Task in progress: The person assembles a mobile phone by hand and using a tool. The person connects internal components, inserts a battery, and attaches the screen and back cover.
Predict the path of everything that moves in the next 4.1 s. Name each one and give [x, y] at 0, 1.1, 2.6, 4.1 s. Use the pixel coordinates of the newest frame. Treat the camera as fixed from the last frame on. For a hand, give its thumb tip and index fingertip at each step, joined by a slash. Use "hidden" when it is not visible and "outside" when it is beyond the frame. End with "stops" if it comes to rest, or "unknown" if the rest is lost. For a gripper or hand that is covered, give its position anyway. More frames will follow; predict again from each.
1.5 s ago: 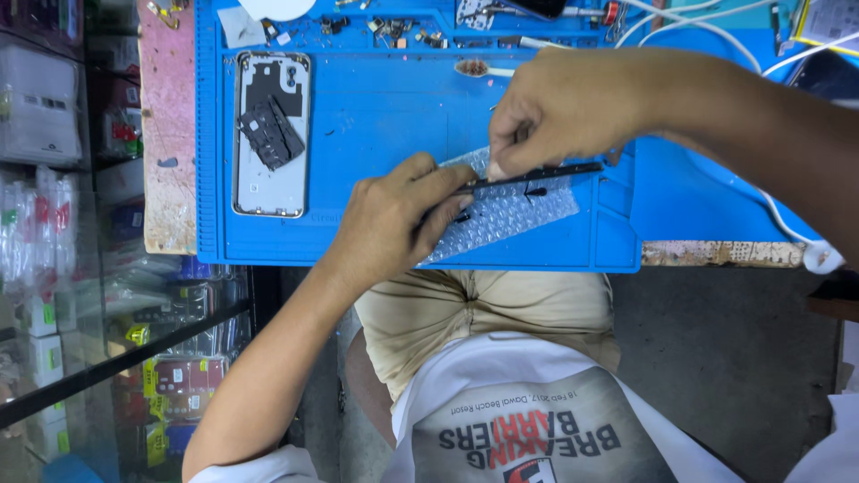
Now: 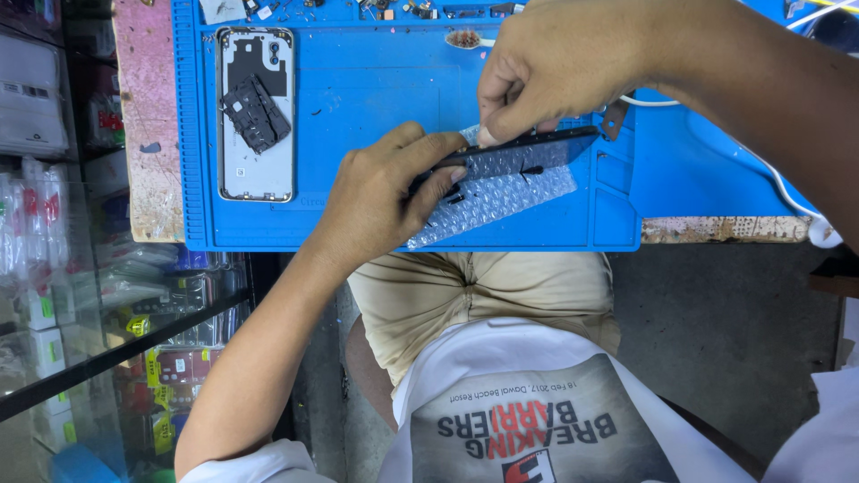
black phone with dark screen: [507, 153] [399, 167] [212, 248] [382, 130]
glossy black phone panel: hidden hidden [428, 131] [481, 165]
white charging cable: hidden outside outside [686, 212]
left hand: [459, 173]/[460, 139] [449, 219]/[442, 205] [287, 261]/[269, 240] [403, 163]/[406, 139]
right hand: [490, 138]/[513, 136] [694, 301]/[686, 290] [459, 198]/[478, 100] [518, 203]/[533, 173]

